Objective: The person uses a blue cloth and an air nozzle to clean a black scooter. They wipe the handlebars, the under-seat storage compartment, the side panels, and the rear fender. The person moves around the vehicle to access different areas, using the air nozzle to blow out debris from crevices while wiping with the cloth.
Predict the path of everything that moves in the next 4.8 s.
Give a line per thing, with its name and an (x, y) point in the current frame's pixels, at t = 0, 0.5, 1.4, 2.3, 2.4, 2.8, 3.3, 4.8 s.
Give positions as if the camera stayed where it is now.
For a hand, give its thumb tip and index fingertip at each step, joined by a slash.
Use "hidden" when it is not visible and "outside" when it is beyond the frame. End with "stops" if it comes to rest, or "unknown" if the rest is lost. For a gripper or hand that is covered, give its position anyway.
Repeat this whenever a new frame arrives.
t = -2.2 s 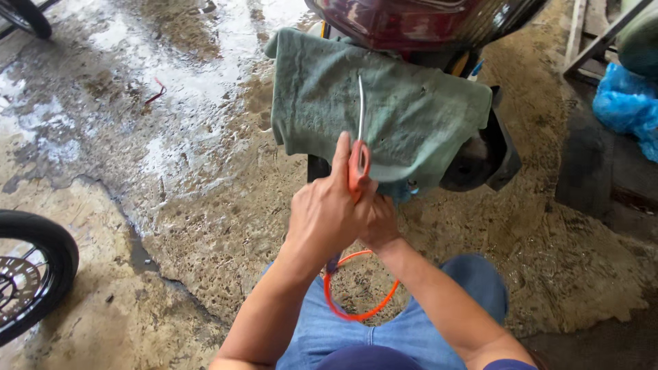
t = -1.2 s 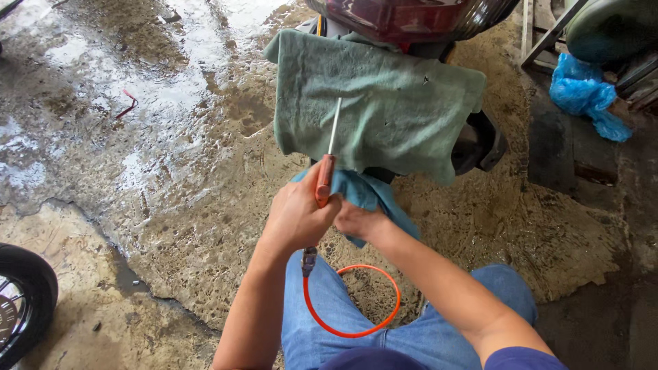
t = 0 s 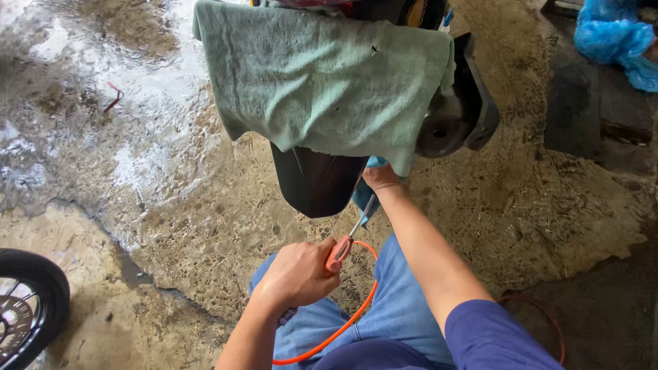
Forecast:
orange air blow gun with hose: (337, 256) (349, 234) (272, 221) (208, 187) (216, 179) (229, 135) (157, 118) (107, 62)
blue cloth: (368, 191) (420, 173) (414, 202) outside outside outside outside outside
left hand: (335, 268)/(328, 257) (350, 249)/(338, 245) (275, 242)/(255, 237) (250, 191)/(251, 179) (261, 191)/(261, 194) (279, 147)/(273, 171) (203, 133)/(214, 139) (137, 75)/(138, 92)
right hand: (363, 156)/(364, 147) (390, 173)/(395, 160) (451, 201)/(429, 198) (303, 8)/outside outside outside outside outside

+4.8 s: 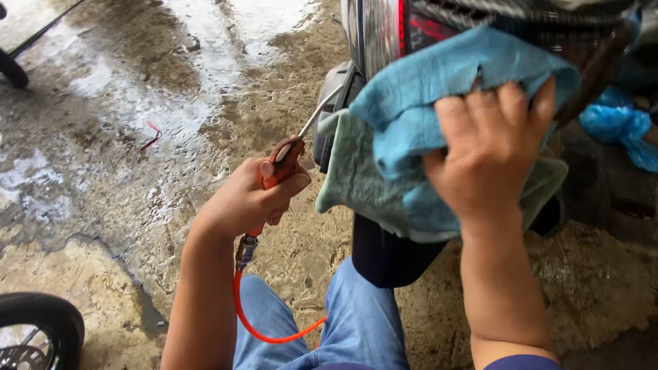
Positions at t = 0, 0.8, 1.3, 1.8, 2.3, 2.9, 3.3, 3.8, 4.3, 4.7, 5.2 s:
orange air blow gun with hose: (281, 164) (285, 121) (285, 112) (269, 107) (254, 102) (280, 72) (294, 61) (301, 88) (309, 101) (307, 84) (259, 54)
blue cloth: (452, 108) (397, 86) (386, 81) (307, 70) (311, 136) (331, 118) (330, 97) (335, 82) (334, 88) (333, 83) (329, 89)
left hand: (307, 178)/(297, 189) (291, 140)/(291, 144) (283, 126)/(275, 129) (271, 104)/(271, 118) (261, 112)/(257, 123) (281, 82)/(271, 83) (291, 75)/(283, 79) (288, 94)/(302, 97) (300, 109)/(306, 108) (304, 94)/(314, 94) (255, 64)/(263, 63)
right hand: (416, 120)/(442, 101) (358, 101)/(393, 74) (355, 79)/(390, 60) (234, 69)/(236, 48) (290, 131)/(301, 113) (329, 71)/(341, 61) (313, 103)/(335, 70) (322, 98)/(339, 76) (319, 91)/(339, 74) (321, 89)/(342, 74) (324, 89)/(345, 76)

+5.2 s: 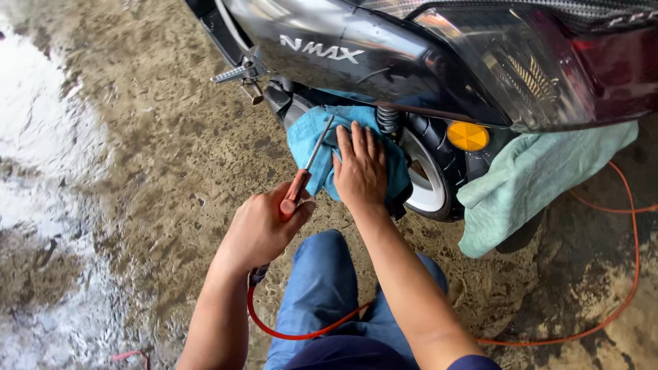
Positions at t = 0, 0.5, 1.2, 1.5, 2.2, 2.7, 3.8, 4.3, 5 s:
orange air blow gun with hose: (294, 195) (269, 175) (249, 127) (258, 130) (258, 129) (217, 134) (162, 76) (169, 56) (140, 42)
blue cloth: (339, 149) (339, 142) (302, 109) (318, 121) (327, 129) (293, 107) (313, 42) (275, 29) (324, 44)
left hand: (311, 209)/(301, 198) (298, 182)/(296, 166) (259, 137)/(263, 138) (268, 141)/(274, 136) (263, 139)/(256, 143) (228, 147)/(221, 150) (168, 88)/(180, 86) (169, 74)/(187, 76) (156, 54)/(167, 58)
right hand: (334, 154)/(343, 125) (325, 130)/(339, 105) (285, 119)/(289, 93) (303, 112)/(314, 96) (319, 122)/(337, 102) (294, 103)/(309, 115) (284, 39)/(288, 15) (267, 26)/(274, 6) outside

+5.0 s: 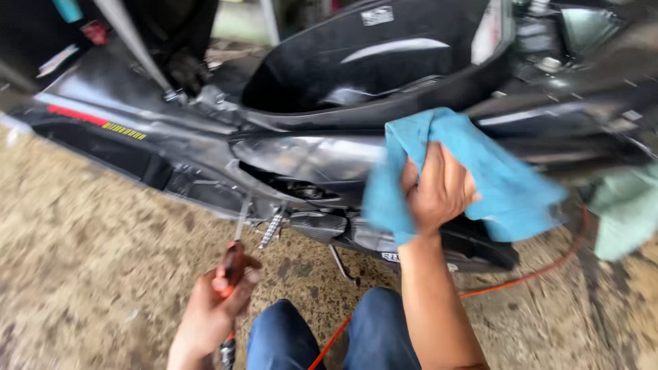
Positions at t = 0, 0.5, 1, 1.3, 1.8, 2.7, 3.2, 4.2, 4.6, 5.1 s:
orange air blow gun with hose: (229, 271) (227, 252) (201, 207) (188, 194) (195, 195) (134, 216) (112, 200) (17, 173) (27, 182) (86, 183)
blue cloth: (452, 173) (365, 161) (319, 148) (239, 137) (311, 145) (227, 143) (199, 136) (50, 99) (107, 108) (186, 156)
left hand: (257, 273)/(259, 268) (252, 255)/(254, 257) (219, 211)/(223, 212) (203, 203)/(208, 204) (201, 207)/(208, 208) (151, 221)/(154, 226) (127, 204)/(126, 217) (30, 175)/(38, 180) (39, 184)/(46, 190) (91, 188)/(89, 197)
right hand: (369, 155)/(374, 135) (330, 160)/(330, 136) (292, 139)/(294, 132) (222, 126)/(227, 130) (276, 143)/(284, 114) (221, 153)/(230, 128) (179, 146)/(180, 119) (67, 108)/(60, 84) (97, 125)/(89, 109) (180, 168)/(184, 163)

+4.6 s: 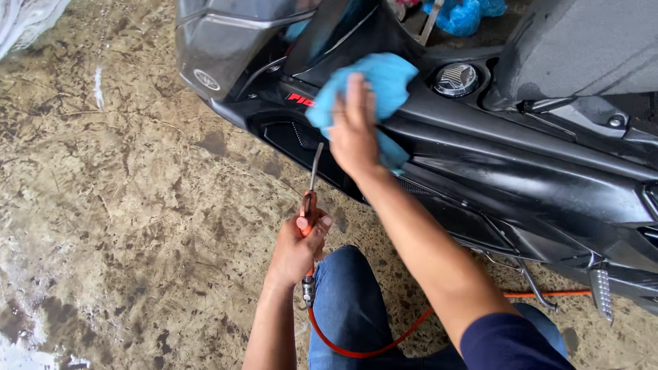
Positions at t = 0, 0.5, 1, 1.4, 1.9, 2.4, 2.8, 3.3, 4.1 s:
orange air blow gun with hose: (307, 215) (360, 212) (362, 214) (354, 218) (365, 224) (423, 237) (439, 233) (406, 254) (407, 253)
blue cloth: (365, 101) (416, 162) (407, 182) (418, 202) (391, 195) (491, 237) (472, 234) (460, 216) (449, 217)
left hand: (330, 221)/(328, 225) (375, 222)/(366, 232) (378, 226)/(368, 238) (367, 226)/(356, 241) (376, 232)/(363, 246) (426, 249)/(409, 249) (446, 248)/(429, 250) (419, 271)/(402, 271) (414, 260)/(397, 265)
right hand: (341, 123)/(342, 101) (411, 179)/(408, 170) (385, 184)/(381, 178) (391, 191)/(390, 183) (370, 199)/(373, 179) (467, 233)/(472, 222) (464, 244)/(461, 224) (445, 224)/(450, 210) (433, 223)/(435, 208)

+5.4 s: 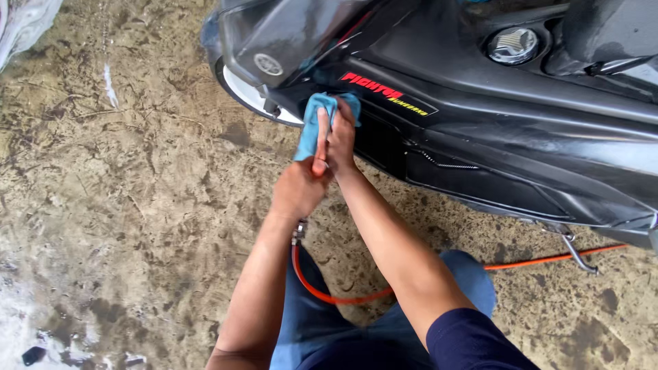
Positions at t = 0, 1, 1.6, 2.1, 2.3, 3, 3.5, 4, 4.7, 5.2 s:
orange air blow gun with hose: (321, 159) (248, 142) (243, 121) (214, 115) (221, 130) (268, 148) (270, 180) (286, 171) (333, 170) (409, 204)
blue cloth: (327, 118) (284, 125) (284, 129) (231, 80) (246, 78) (293, 120) (310, 102) (348, 91) (428, 98) (612, 164)
left hand: (336, 174)/(323, 172) (252, 147)/(248, 152) (249, 124)/(247, 127) (226, 117)/(226, 123) (231, 137)/(229, 144) (266, 147)/(267, 158) (282, 185)/(282, 180) (298, 184)/(298, 172) (347, 183)/(348, 182) (423, 221)/(422, 217)
right hand: (334, 118)/(337, 111) (271, 132)/(274, 123) (290, 122)/(293, 117) (234, 87)/(241, 61) (246, 98)/(240, 75) (294, 119)/(302, 118) (293, 120)/(298, 101) (327, 106)/(335, 99) (391, 107)/(406, 86) (535, 147)/(556, 135)

